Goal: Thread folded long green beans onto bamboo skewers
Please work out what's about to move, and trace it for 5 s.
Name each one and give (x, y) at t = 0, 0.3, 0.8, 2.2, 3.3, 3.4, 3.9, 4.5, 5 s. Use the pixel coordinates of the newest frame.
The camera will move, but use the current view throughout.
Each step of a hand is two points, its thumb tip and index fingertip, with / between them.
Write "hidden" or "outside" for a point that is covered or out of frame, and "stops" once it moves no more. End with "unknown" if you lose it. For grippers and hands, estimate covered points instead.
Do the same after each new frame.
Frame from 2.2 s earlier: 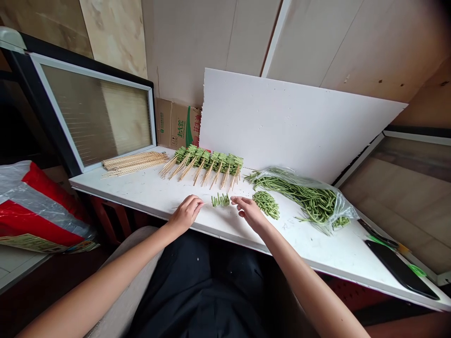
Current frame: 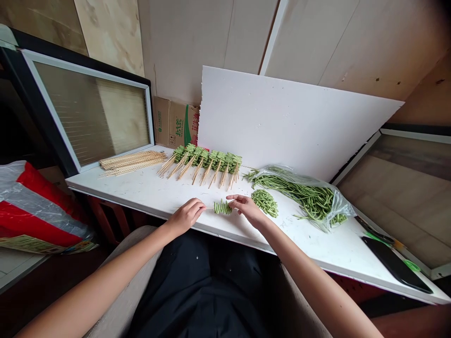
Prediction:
bamboo skewer with green bean pieces: (221, 207) (223, 211) (220, 199) (213, 193) (220, 200) (220, 200) (221, 202) (221, 204) (219, 198)
short green bean piece: hidden hidden hidden (270, 194) (230, 196) (230, 196) (230, 199) (230, 202) (227, 196)
left hand: (203, 210)/(207, 210) (204, 212)/(207, 212) (201, 204)/(203, 204) (198, 201)/(199, 201) (204, 206)/(206, 205) (204, 206)/(206, 205) (204, 207)/(207, 207) (204, 209)/(207, 208) (201, 205)/(204, 204)
right hand: (230, 204)/(227, 199) (229, 208)/(227, 208) (231, 201)/(228, 199) (269, 193)/(269, 196) (232, 199)/(229, 202) (232, 199)/(229, 202) (231, 199)/(231, 205) (229, 201)/(229, 208) (235, 197)/(231, 200)

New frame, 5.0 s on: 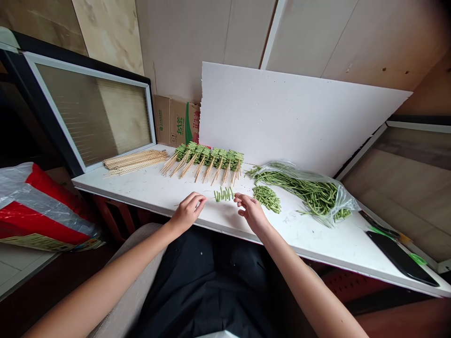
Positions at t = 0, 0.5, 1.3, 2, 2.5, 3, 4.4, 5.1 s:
bamboo skewer with green bean pieces: (222, 195) (224, 199) (222, 201) (218, 198) (218, 196) (218, 199) (217, 197) (200, 192)
long green bean: hidden hidden hidden hidden hidden hidden (291, 171) (290, 133)
short green bean piece: (230, 192) (231, 197) (231, 200) (225, 196) (225, 196) (225, 199) (225, 197) (206, 192)
left hand: (204, 202)/(208, 201) (206, 205)/(210, 204) (206, 208)/(210, 207) (201, 203)/(203, 203) (203, 195)/(203, 196) (204, 199)/(204, 200) (202, 199)/(203, 199) (188, 191)/(187, 191)
right hand: (238, 194)/(234, 197) (233, 198)/(232, 203) (232, 200)/(232, 207) (260, 189)/(255, 188) (296, 187)/(289, 184) (282, 172)/(283, 170) (292, 173)/(290, 173) (287, 132)/(286, 133)

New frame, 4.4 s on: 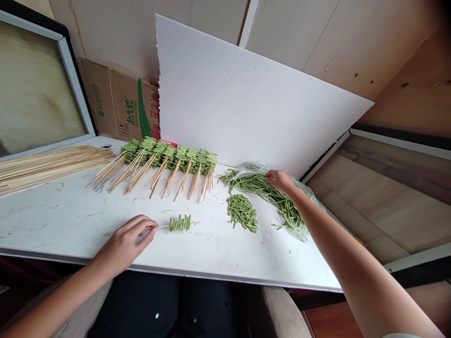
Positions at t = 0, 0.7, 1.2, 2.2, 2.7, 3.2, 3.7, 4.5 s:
bamboo skewer with green bean pieces: (178, 223) (152, 218) hidden hidden hidden hidden hidden hidden
long green bean: (266, 177) (274, 140) (180, 215) (169, 219) (157, 238) (152, 239) (141, 236) (133, 251)
short green bean piece: (189, 222) (162, 215) hidden hidden hidden hidden hidden hidden
left hand: (154, 231)/(156, 230) (130, 219)/(132, 218) (177, 215)/(185, 213) (162, 217)/(167, 212) (187, 237)/(188, 236) (177, 234)/(184, 238) (176, 235)/(185, 238) (181, 234)/(185, 237)
right hand: (267, 179)/(266, 178) (272, 139)/(269, 139) (187, 227)/(194, 212) (208, 232)/(210, 226) (191, 245)/(195, 237) (194, 249)/(198, 240) (194, 250)/(191, 244) (196, 244)/(193, 241)

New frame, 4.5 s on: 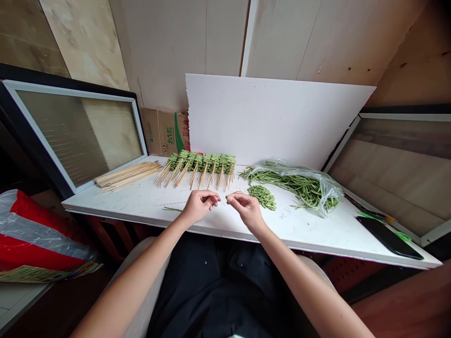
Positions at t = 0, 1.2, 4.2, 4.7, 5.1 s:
snapped green bean segment: (228, 201) (227, 204) (232, 205) (232, 204) (235, 209)
left hand: (219, 196)/(221, 201) (222, 205)/(226, 202) unknown

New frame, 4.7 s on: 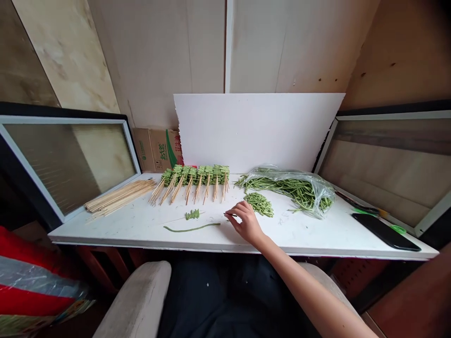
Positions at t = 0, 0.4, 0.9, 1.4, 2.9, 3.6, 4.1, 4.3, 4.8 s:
long green bean: (192, 229) (192, 229) (204, 225) (212, 221) (217, 222) (213, 221) (213, 216) stops
right hand: (228, 214)/(226, 214) (233, 213)/(232, 214) (233, 212)/(233, 214) (222, 222)/(220, 219) (226, 215)/(223, 221) (230, 210)/(228, 216) (231, 214)/(231, 214) (225, 216)/(222, 213) (227, 214)/(224, 211)

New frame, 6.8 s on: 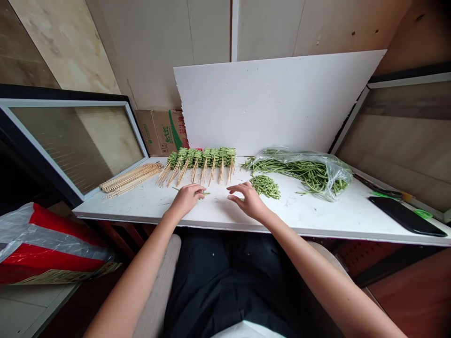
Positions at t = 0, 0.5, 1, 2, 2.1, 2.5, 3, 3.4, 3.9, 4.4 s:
long green bean: (200, 192) (217, 197) (216, 200) (217, 199) (217, 198) (218, 200) (221, 202) (221, 199) (219, 201) hidden
left hand: (203, 194)/(207, 192) (218, 197)/(221, 198) (222, 197)/(224, 202) (223, 199)/(225, 193) (224, 198)/(225, 194) (225, 199)/(227, 201) (228, 198)/(227, 204) (227, 199)/(227, 204) (226, 197)/(227, 201) (226, 198)/(224, 195)
right hand: (229, 196)/(227, 191) (226, 197)/(223, 196) (230, 193)/(229, 197) (227, 198)/(226, 196) (227, 196)/(227, 195) (230, 197)/(225, 200) (227, 199)/(228, 201) (231, 198)/(225, 199) (234, 190)/(234, 192) (237, 192)/(233, 193)

